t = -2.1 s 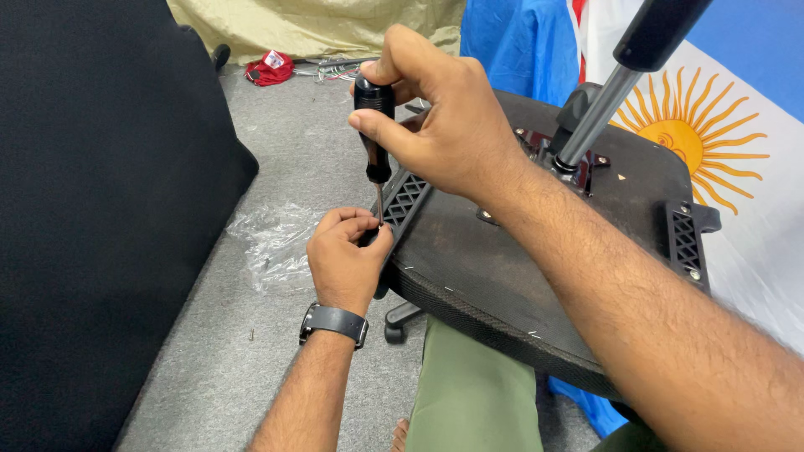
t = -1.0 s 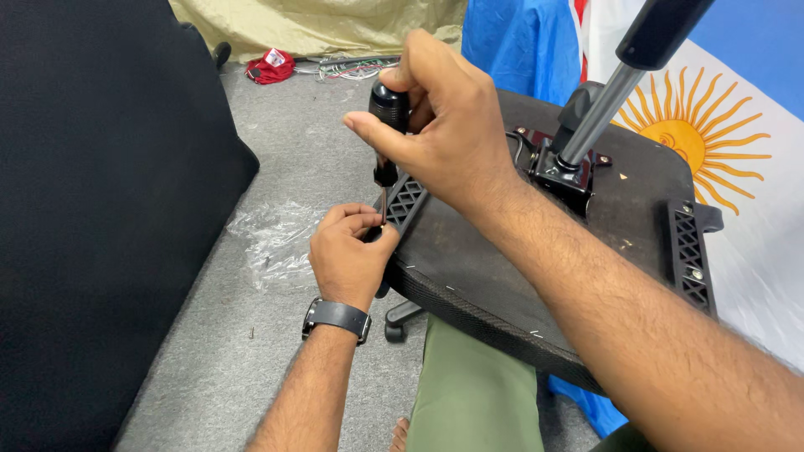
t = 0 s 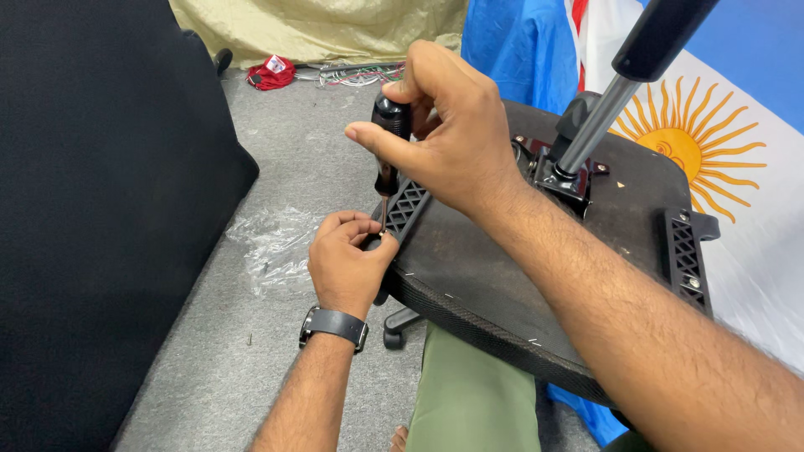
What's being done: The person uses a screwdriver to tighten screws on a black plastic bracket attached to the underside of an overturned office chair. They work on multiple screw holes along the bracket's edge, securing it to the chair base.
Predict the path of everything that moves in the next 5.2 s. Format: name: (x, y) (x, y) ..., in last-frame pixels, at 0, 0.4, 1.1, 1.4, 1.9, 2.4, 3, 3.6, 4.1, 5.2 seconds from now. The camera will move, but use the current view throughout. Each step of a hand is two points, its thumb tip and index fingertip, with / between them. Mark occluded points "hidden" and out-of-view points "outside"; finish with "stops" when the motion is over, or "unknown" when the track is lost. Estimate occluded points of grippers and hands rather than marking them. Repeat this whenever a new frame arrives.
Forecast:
right hand: (366, 127)/(417, 109) (357, 132)/(414, 114) (364, 118)/(405, 105) (355, 127)/(413, 111) (350, 126)/(406, 109) (367, 129)/(399, 108) (368, 136)/(418, 115) (362, 146)/(406, 112) (356, 138)/(395, 109) (355, 135)/(403, 113)

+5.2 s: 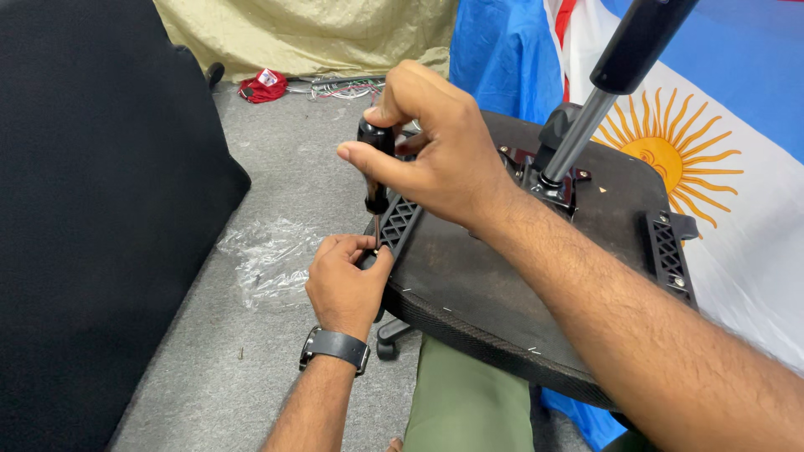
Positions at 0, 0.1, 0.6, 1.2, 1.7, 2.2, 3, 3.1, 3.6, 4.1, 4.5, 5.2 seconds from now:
right hand: (345, 149)/(391, 127) (349, 148)/(393, 128) (360, 146)/(403, 129) (365, 144)/(387, 129) (363, 144)/(401, 125) (356, 148)/(374, 117) (352, 143)/(381, 125) (356, 148)/(370, 129) (366, 147)/(411, 131) (345, 144)/(385, 122) (342, 138)/(372, 116) (354, 143)/(400, 129)

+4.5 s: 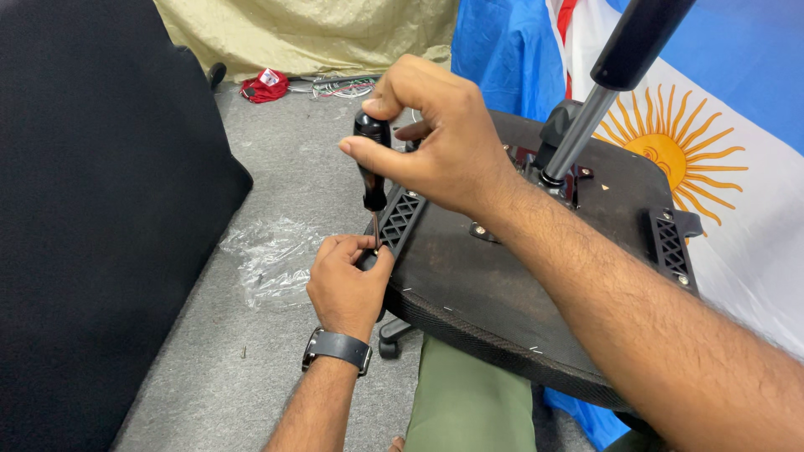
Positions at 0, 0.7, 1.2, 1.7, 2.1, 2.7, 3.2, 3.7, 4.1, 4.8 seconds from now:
right hand: (342, 137)/(372, 115) (354, 143)/(400, 128) (347, 139)/(365, 108) (359, 138)/(374, 116) (355, 138)/(388, 122) (361, 146)/(406, 127) (350, 145)/(388, 126) (359, 145)/(406, 132) (358, 144)/(406, 129) (347, 135)/(381, 121)

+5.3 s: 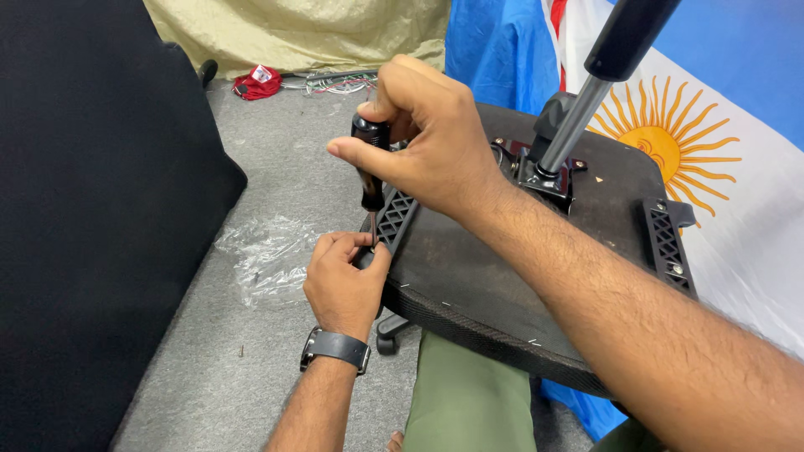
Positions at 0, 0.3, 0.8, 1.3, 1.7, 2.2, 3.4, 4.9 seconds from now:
right hand: (353, 149)/(391, 126) (353, 129)/(377, 120) (350, 145)/(395, 127) (358, 140)/(402, 124) (354, 144)/(401, 126) (341, 143)/(388, 122) (356, 139)/(399, 129) (353, 136)/(371, 111)

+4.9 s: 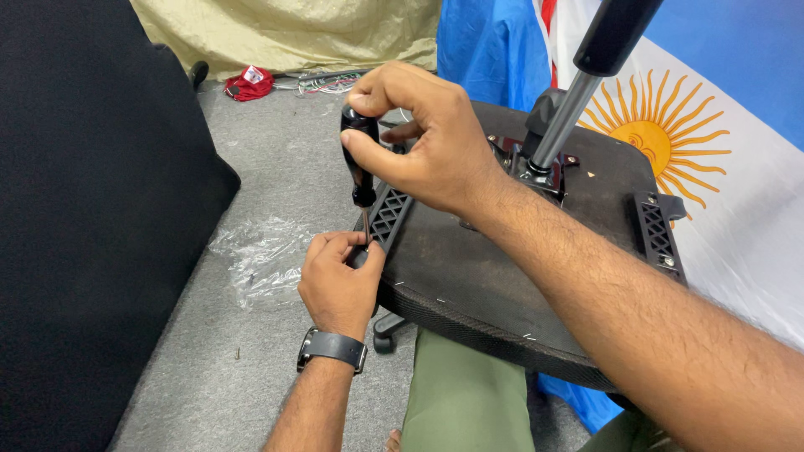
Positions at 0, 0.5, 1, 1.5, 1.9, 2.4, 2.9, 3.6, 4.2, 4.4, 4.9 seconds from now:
black-handled screwdriver: (362, 175) (361, 171) (365, 169) (368, 168) (362, 168) (366, 175) (365, 175) (386, 160) (384, 192) (369, 201) (373, 211)
left hand: (373, 245)/(365, 242) (373, 245)/(366, 241) (374, 245)/(366, 242) (373, 244)/(366, 240) (376, 243)/(367, 240) (375, 244)/(367, 242) (377, 245)/(369, 242) (392, 188)/(385, 166) (420, 202)/(394, 173) (412, 197)/(392, 190) (421, 209)/(393, 186)
right hand: (345, 134)/(362, 109) (348, 136)/(377, 118) (336, 128)/(372, 116) (348, 136)/(378, 108) (356, 142)/(364, 104) (338, 147)/(379, 115) (337, 150)/(378, 113) (354, 91)/(358, 102) (362, 53)/(375, 127) (330, 89)/(348, 159) (322, 102)/(350, 162)

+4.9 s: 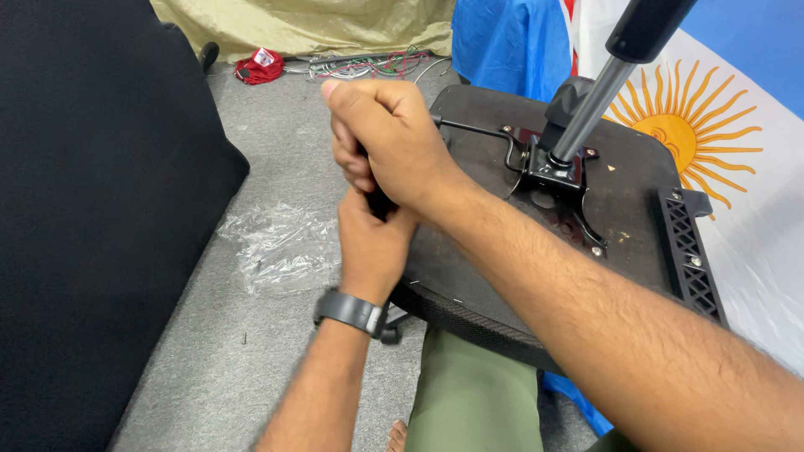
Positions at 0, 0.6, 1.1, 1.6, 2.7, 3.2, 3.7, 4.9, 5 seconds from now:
black-handled screwdriver: (379, 200) (380, 192) (384, 147) (397, 150) (374, 147) (363, 146) (374, 147) stops
left hand: (428, 198)/(400, 175) (417, 210)/(404, 199) (403, 248)/(366, 206) (396, 245)/(366, 214) (385, 231)/(377, 230) stops
right hand: (327, 85)/(356, 148) (318, 138)/(359, 183) (368, 97)/(379, 63) (367, 107)/(407, 73) (353, 112)/(369, 68) (350, 115)/(358, 73) (356, 113)/(371, 66) (347, 128)/(395, 97) (350, 118)/(397, 93)

